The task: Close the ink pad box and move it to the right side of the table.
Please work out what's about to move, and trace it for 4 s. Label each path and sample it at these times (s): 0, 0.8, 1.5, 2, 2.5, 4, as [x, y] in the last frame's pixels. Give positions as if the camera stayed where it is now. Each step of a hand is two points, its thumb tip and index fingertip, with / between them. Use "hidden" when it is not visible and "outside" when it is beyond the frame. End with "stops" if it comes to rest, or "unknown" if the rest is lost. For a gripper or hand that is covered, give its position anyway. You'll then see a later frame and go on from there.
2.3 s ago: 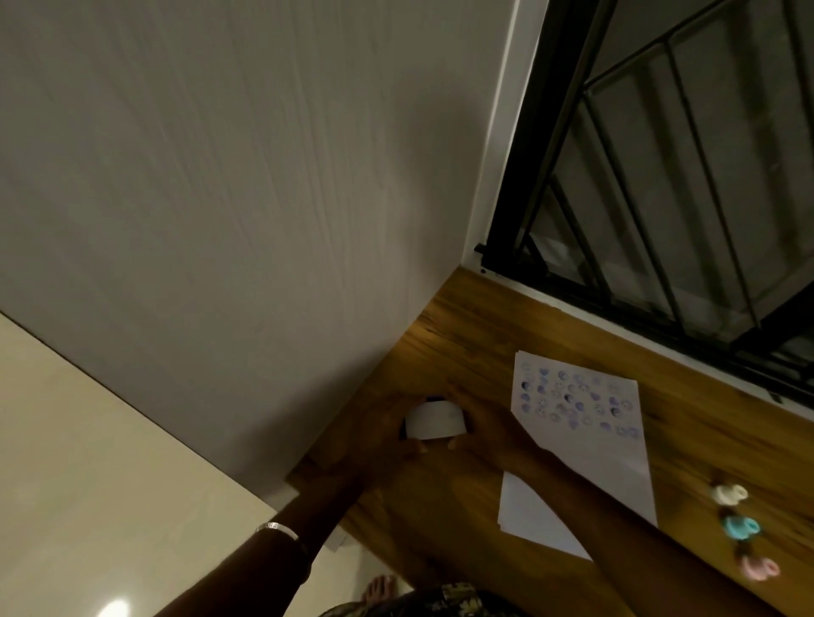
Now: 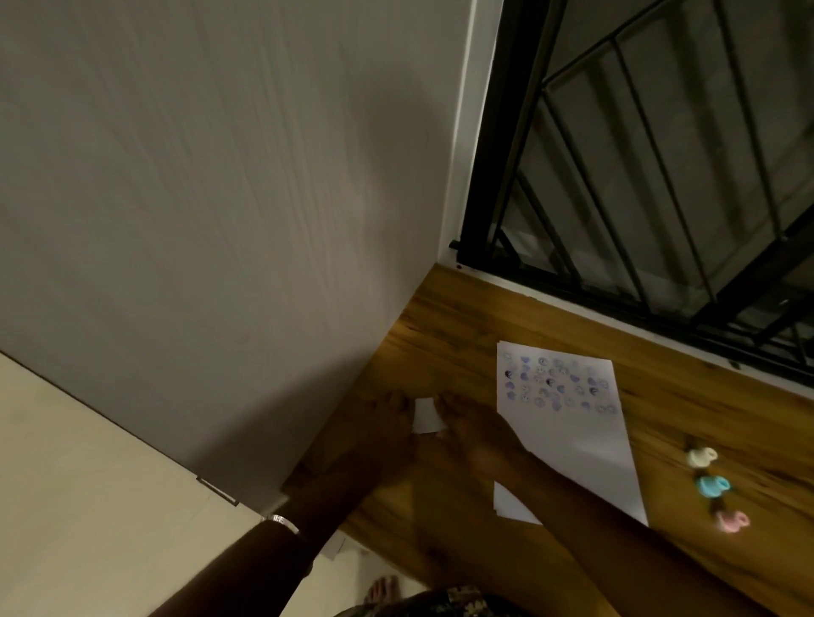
white and purple ink pad box: [427, 416] [442, 411] [610, 469] [713, 558] [738, 563] [740, 555]
left hand: [414, 429]/[405, 390] [429, 422]/[426, 386] [594, 474]/[598, 437] [697, 561]/[706, 517] [735, 574]/[726, 518] [499, 381]/[490, 371]
right hand: [441, 428]/[437, 389] [453, 426]/[451, 391] [625, 496]/[632, 454] [730, 597]/[751, 550] [760, 601]/[778, 548] [597, 442]/[631, 431]

